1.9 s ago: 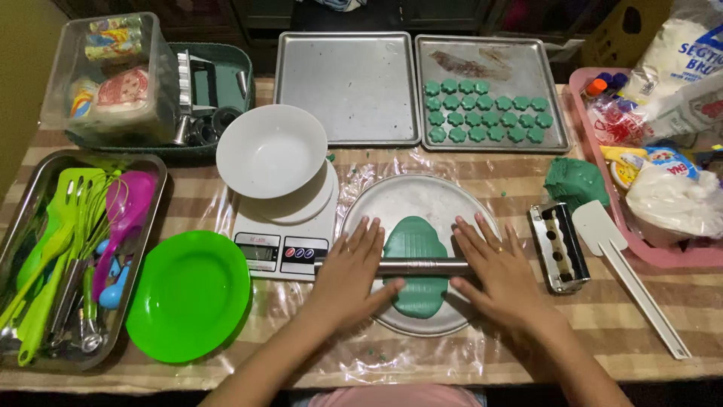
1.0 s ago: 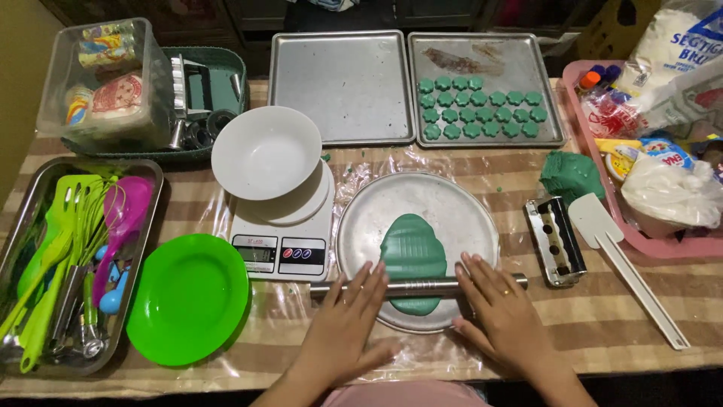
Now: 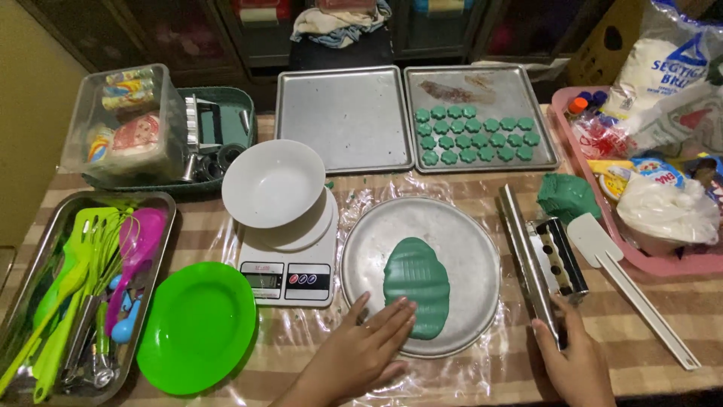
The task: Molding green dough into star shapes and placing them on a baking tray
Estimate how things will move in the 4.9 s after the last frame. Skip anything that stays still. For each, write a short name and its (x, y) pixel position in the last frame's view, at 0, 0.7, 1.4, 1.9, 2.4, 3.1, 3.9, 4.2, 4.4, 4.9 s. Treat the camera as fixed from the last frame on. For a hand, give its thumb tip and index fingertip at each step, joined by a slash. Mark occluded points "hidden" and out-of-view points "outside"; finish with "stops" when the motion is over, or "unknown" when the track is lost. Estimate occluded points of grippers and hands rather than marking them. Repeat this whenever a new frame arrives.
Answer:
metal cookie mold with black handle: (557, 260) (557, 260) (572, 251) (515, 270) (438, 269) (418, 280) stops
left hand: (413, 367)/(415, 319) (438, 303)/(421, 251) (457, 322)/(441, 264) (395, 352)/(393, 264) (388, 332)/(383, 267) (380, 297)/(365, 287) stops
right hand: (538, 325)/(552, 296) (558, 255)/(573, 235) (579, 239)/(593, 214) (520, 259)/(533, 225) (438, 256)/(446, 218) (419, 269)/(427, 227) (415, 271)/(426, 231) (418, 270)/(427, 229) (417, 271)/(426, 230) (414, 271)/(432, 232)

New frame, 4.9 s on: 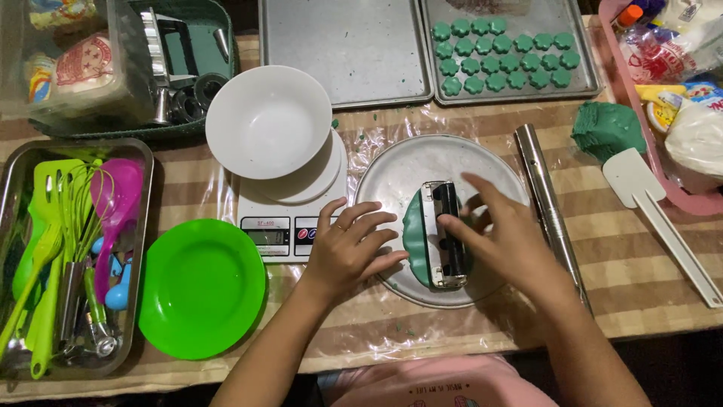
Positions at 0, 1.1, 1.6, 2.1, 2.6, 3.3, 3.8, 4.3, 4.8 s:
left hand: (408, 251)/(393, 237) (444, 281)/(450, 274) (557, 251)/(567, 195) (552, 254)/(559, 198) (372, 261)/(361, 225) (360, 267)/(355, 237) (357, 259)/(351, 233) (362, 265)/(355, 231) (355, 257)/(350, 232)
right hand: (446, 224)/(465, 178) (392, 152)/(401, 165) (392, 150)/(398, 165) (391, 154)/(406, 165) (399, 240)/(416, 240) (390, 236)/(415, 233) (401, 235)/(425, 233) (394, 249)/(413, 241) (405, 267)/(441, 263)

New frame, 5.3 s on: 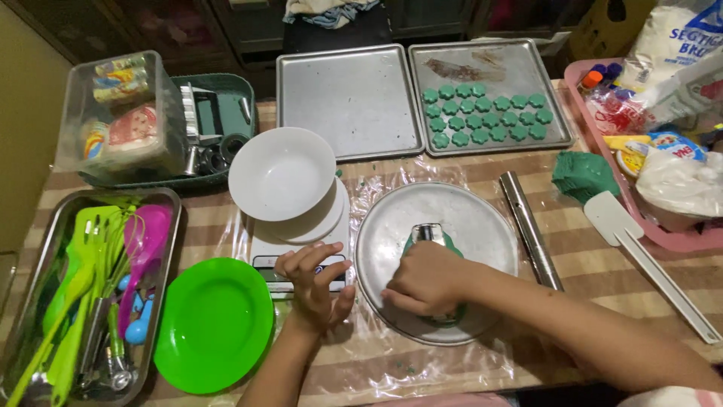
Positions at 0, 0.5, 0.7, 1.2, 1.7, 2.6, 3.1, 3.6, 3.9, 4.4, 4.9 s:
left hand: (351, 295)/(348, 266) (353, 296)/(350, 267) (353, 293)/(351, 265) (354, 295)/(353, 265) (345, 286)/(345, 267) (353, 287)/(354, 264) (355, 286)/(356, 264) (354, 286)/(357, 268) (373, 270)/(370, 268) (379, 269)/(372, 267) (373, 279)/(359, 287)
right hand: (386, 296)/(417, 294) (387, 291)/(418, 291) (396, 289)/(429, 291) (382, 290)/(415, 291) (397, 288)/(432, 290) (405, 287)/(434, 289) (390, 288)/(421, 289) (393, 285)/(425, 285) (395, 286)/(423, 288) (402, 286)/(423, 288) (390, 281)/(416, 283)

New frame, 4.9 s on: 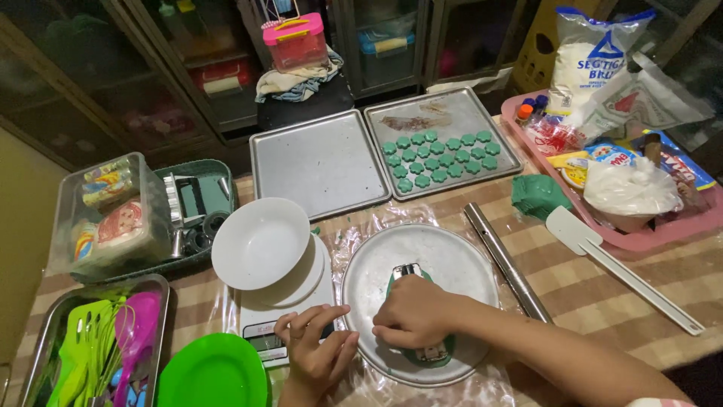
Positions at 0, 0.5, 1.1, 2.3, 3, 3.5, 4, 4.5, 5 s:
right hand: (375, 331)/(402, 328) (386, 332)/(410, 327) (386, 333)/(411, 327) (383, 336)/(409, 329) (394, 328)/(419, 323) (379, 333)/(404, 325) (384, 336)/(408, 331) (395, 328)/(419, 323) (379, 335)/(404, 328)

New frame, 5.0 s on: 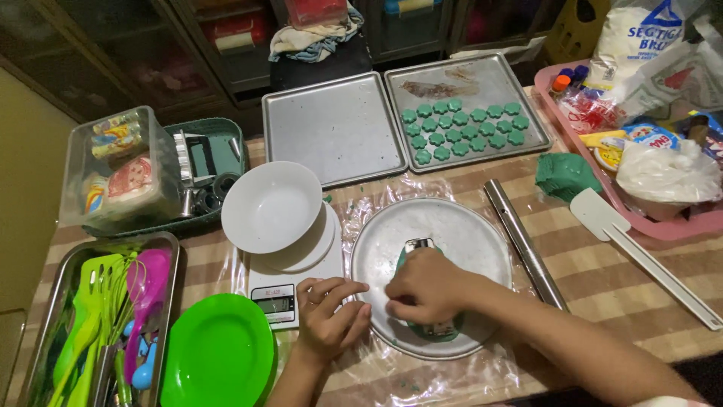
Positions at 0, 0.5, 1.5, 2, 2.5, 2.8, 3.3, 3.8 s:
left hand: (369, 303)/(359, 309) (367, 302)/(361, 308) (368, 303)/(362, 308) (369, 302)/(360, 309) (369, 302)/(360, 309) (369, 302)/(360, 309) (371, 291)/(368, 293) (370, 288)/(369, 285)
right hand: (389, 306)/(414, 301) (384, 310)/(407, 304) (392, 309)/(415, 301) (388, 311)/(412, 302) (404, 307)/(424, 301) (394, 309)/(415, 303) (402, 309)/(422, 302) (386, 309)/(410, 302)

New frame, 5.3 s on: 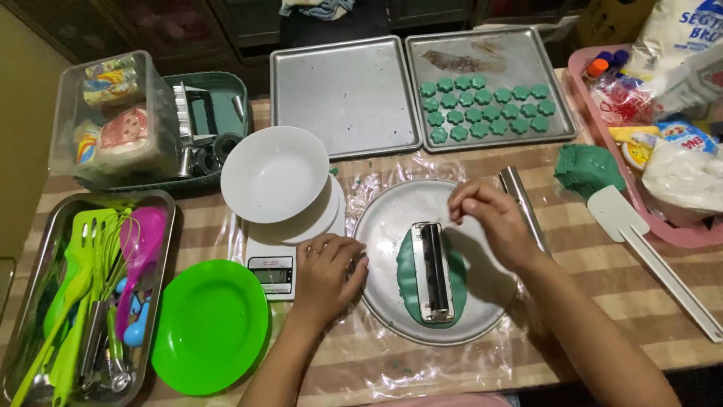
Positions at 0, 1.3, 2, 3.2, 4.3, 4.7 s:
flattened green dough: (427, 277) (427, 277) (407, 289) (410, 299) (442, 317) (442, 317)
green dough scrap: hidden hidden hidden (392, 278) (285, 183) (282, 183)
left hand: (366, 260)/(362, 249) (397, 249)/(393, 245) (401, 245)/(387, 242) (398, 299)/(391, 267) (260, 169)/(255, 157) (367, 243)/(372, 232)
right hand: (464, 203)/(449, 206) (406, 236)/(390, 231) (405, 236)/(392, 232) (407, 231)/(394, 234) (406, 232)/(394, 235) (467, 210)/(453, 199)

